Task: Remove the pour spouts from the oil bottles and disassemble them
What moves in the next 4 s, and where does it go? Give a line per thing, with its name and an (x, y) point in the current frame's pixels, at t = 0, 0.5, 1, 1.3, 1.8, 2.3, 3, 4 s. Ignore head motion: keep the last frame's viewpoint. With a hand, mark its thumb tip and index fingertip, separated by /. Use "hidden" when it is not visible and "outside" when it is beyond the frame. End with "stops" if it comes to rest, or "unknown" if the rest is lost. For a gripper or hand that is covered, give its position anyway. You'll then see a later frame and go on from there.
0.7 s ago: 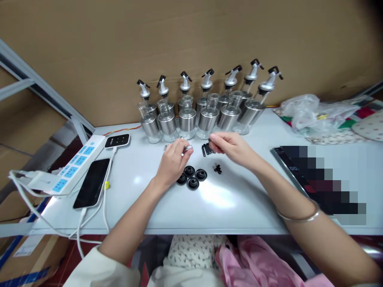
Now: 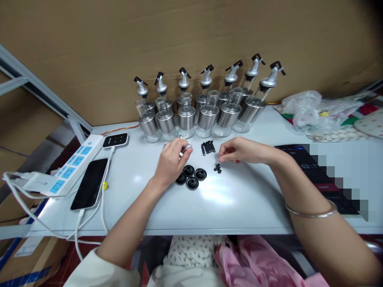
silver pour spout body: (186, 148) (187, 150) (187, 150) (189, 152) (190, 152) (190, 152) (198, 152) (204, 152)
small black spout cap: (219, 157) (220, 159) (219, 161) (218, 165) hidden hidden hidden hidden
left hand: (190, 150)/(189, 150) (193, 152)/(191, 152) (193, 151)/(191, 152) (195, 152)/(193, 153) (196, 153)/(194, 153) (196, 153)/(194, 153) (201, 158)/(196, 157) (203, 157)/(196, 155)
right hand: (219, 161)/(223, 163) (222, 163)/(218, 163) (224, 162)/(217, 163) (225, 168)/(216, 166) (221, 174)/(214, 167) (219, 172)/(212, 168) (202, 149)/(193, 148) (206, 133)/(216, 154)

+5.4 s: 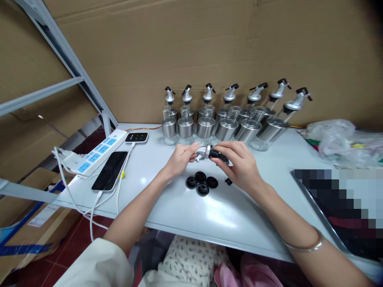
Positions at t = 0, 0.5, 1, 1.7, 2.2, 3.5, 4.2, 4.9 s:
silver pour spout body: (202, 152) (204, 153) (208, 150) (212, 152) (191, 140) hidden hidden hidden
black ribbed rubber stopper: (218, 155) (218, 156) (221, 153) (226, 152) (248, 140) (205, 172) stops
left hand: (202, 142)/(186, 156) (201, 144)/(190, 157) (204, 143)/(197, 158) (207, 143)/(202, 163) (190, 137)/(190, 151) (201, 164)/(202, 149) (199, 159)/(199, 151) (190, 146)/(192, 140)
right hand: (213, 158)/(211, 152) (218, 158)/(216, 154) (222, 156)/(218, 152) (224, 154)/(221, 151) (254, 138)/(246, 148) (214, 167)/(208, 168) (213, 160)/(206, 155) (287, 98)/(297, 99)

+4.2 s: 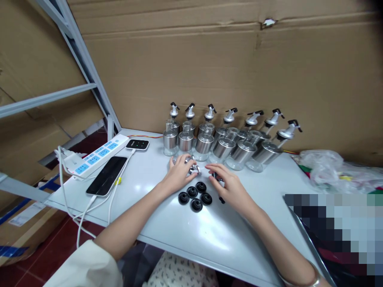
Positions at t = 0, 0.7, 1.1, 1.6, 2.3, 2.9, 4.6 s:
black ribbed rubber stopper: (196, 205) (196, 205) (196, 205) hidden hidden hidden (194, 215)
black ribbed rubber stopper: (192, 192) (192, 192) (192, 192) hidden hidden hidden (198, 204)
glass oil bottle with steel sleeve: (267, 154) (265, 152) (292, 152) (220, 185) (216, 191) (212, 198) (278, 162)
silver pour spout with black stopper: (288, 132) (288, 130) (331, 123) (233, 152) (238, 150) (249, 152) (312, 145)
black plastic spout lever: (295, 124) (293, 122) (352, 115) (245, 138) hidden hidden (321, 143)
left hand: (196, 173)/(196, 165) (189, 160)/(191, 154) (195, 164)/(197, 153) (227, 205)/(213, 168) (216, 214)/(227, 195) (187, 202)/(234, 198) (193, 239)/(214, 200)
right hand: (210, 176)/(203, 170) (281, 126)/(290, 128) (313, 110)/(336, 112) (218, 123)/(225, 155) (227, 127)/(238, 146) (239, 123)/(249, 150) (288, 147)/(293, 151)

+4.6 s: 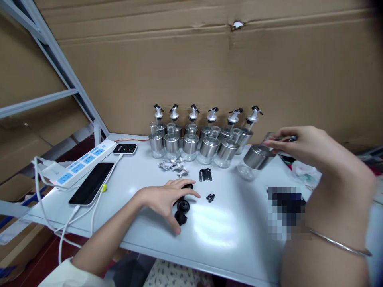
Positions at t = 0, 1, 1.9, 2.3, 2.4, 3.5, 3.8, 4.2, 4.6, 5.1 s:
black ribbed rubber stopper: hidden (192, 177) (188, 182) (187, 185) (187, 185) (186, 187) (186, 191) (183, 194) (183, 196) hidden
black ribbed rubber stopper: (189, 197) (189, 197) (196, 208) (195, 207) (196, 207) (190, 195) (190, 199) (189, 204) stops
black ribbed rubber stopper: (181, 218) (179, 192) (179, 192) (179, 192) (179, 192) (182, 202) (180, 204) (178, 205) stops
black ribbed rubber stopper: (184, 206) hidden hidden (177, 177) (174, 184) (176, 193) (176, 192) (173, 193) hidden hidden
glass oil bottle with steel sleeve: (257, 158) (247, 149) stops
silver pour spout with black stopper: (284, 140) (218, 164) (213, 191) (205, 196) (206, 200) (199, 193) (199, 197) (199, 200) (206, 181) (193, 178)
black plastic spout lever: (291, 138) hidden hidden hidden hidden hidden hidden hidden hidden (199, 173)
left hand: (177, 242)/(199, 201) (194, 188)/(187, 184) (194, 218)/(194, 203) (176, 182)/(185, 179) (168, 186)/(180, 184) (173, 217)/(186, 182) (168, 211)/(182, 191) (168, 218)/(178, 192) (195, 190)/(185, 177) (191, 186)/(191, 184)
right hand: (264, 143)/(269, 146) (196, 166)/(195, 166) (201, 206)/(204, 200) (196, 209)/(197, 202) (199, 212)/(195, 204) (196, 199)/(185, 186) (195, 203)/(185, 192) (195, 211)/(183, 194) (191, 182)/(203, 183) (187, 178)/(191, 170)

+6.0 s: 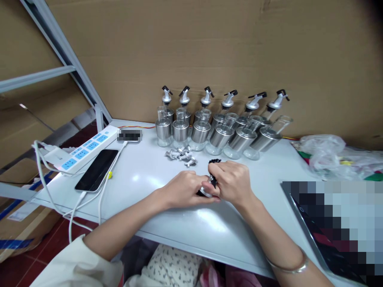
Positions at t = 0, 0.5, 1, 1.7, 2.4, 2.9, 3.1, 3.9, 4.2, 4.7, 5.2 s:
silver pour spout with black stopper: (206, 187) (207, 189) (208, 189) (202, 182) (205, 184) (205, 184) (205, 185) (198, 183) (201, 184) (194, 175) (194, 176)
black plastic spout lever: (213, 182) (213, 180) (214, 180) (208, 170) hidden hidden hidden (204, 177) (226, 157) (230, 167) (235, 168)
left hand: (219, 202)/(203, 196) (218, 202)/(206, 195) (223, 207)/(202, 194) (220, 192)/(195, 189) (218, 195)/(208, 191) (219, 196)/(208, 192) (219, 197)/(207, 191) (200, 186)/(192, 187) (206, 183)/(195, 189) (202, 173)/(191, 180) (202, 173)/(191, 180)
right hand: (197, 179)/(214, 182) (204, 177)/(215, 180) (208, 189)/(217, 184) (203, 176)/(206, 170) (208, 176)/(213, 178) (210, 176)/(213, 179) (211, 176)/(214, 179) (198, 176)/(209, 181) (221, 156)/(218, 168) (228, 163)/(230, 168) (237, 165)/(240, 171)

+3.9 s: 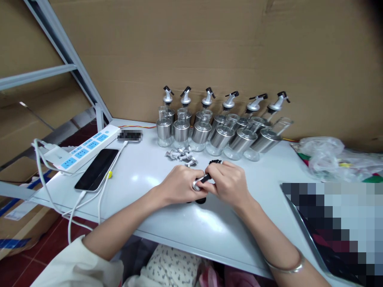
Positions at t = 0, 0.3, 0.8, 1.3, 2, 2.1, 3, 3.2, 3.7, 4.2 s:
silver pour spout with black stopper: (199, 183) (202, 184) (195, 176) stops
black plastic spout lever: (205, 178) (227, 157) (231, 168) (236, 169) (226, 167) (224, 167) hidden hidden hidden hidden
left hand: (201, 186)/(193, 188) (207, 183)/(196, 189) (203, 174)/(192, 181) stops
right hand: (199, 176)/(210, 182) (223, 156)/(220, 169) (229, 164)/(230, 169) (237, 166)/(241, 172) (231, 167)/(223, 169) (230, 167)/(220, 166) (222, 166)/(209, 165) (223, 169)/(209, 165) (221, 168)/(208, 167) (226, 167)/(212, 165)

